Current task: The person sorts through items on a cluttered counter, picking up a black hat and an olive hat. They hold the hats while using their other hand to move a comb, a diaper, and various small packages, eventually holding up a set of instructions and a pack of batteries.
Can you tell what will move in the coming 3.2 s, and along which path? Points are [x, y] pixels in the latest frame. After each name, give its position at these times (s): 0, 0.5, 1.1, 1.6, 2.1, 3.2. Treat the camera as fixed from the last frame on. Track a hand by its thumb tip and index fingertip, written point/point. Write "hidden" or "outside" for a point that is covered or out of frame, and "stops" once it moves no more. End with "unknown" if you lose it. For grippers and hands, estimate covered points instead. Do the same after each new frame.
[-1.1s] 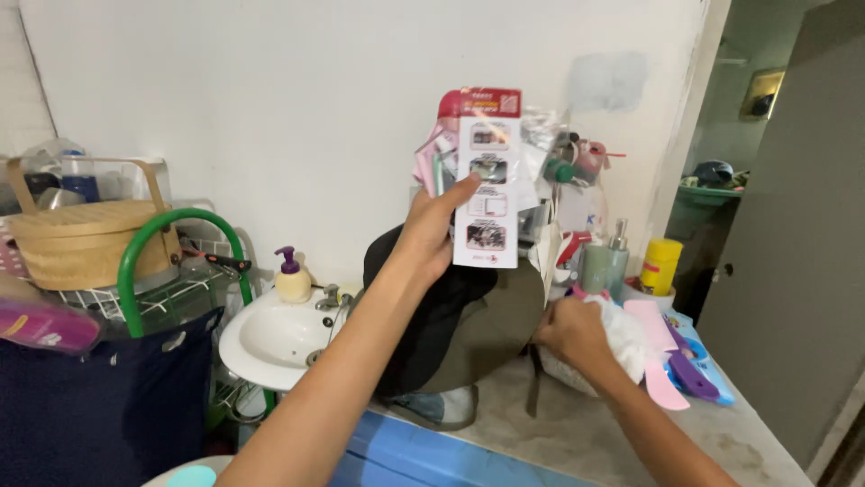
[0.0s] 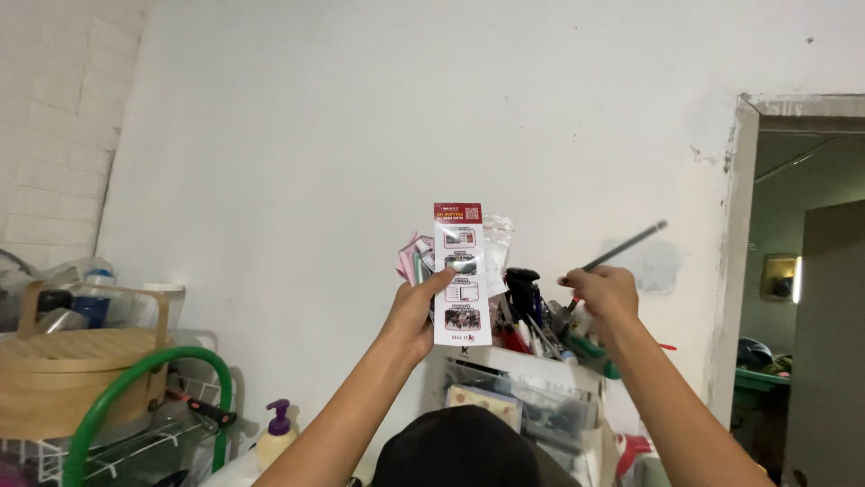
bundle of instruction leaflet and plastic wrappers: [457, 271] [460, 294] [461, 299] [451, 306] [449, 305] outside
thin dark pencil: [615, 252] [548, 278] [528, 284] [521, 298] stops
left hand: [450, 271]/[462, 272] [452, 292]/[463, 294] [454, 295]/[464, 301] [441, 301]/[454, 306] [440, 301]/[451, 306] outside
right hand: [568, 279]/[576, 291] [545, 290]/[549, 290] [541, 280]/[539, 272] [551, 281]/[541, 274] [562, 288]/[561, 282] outside

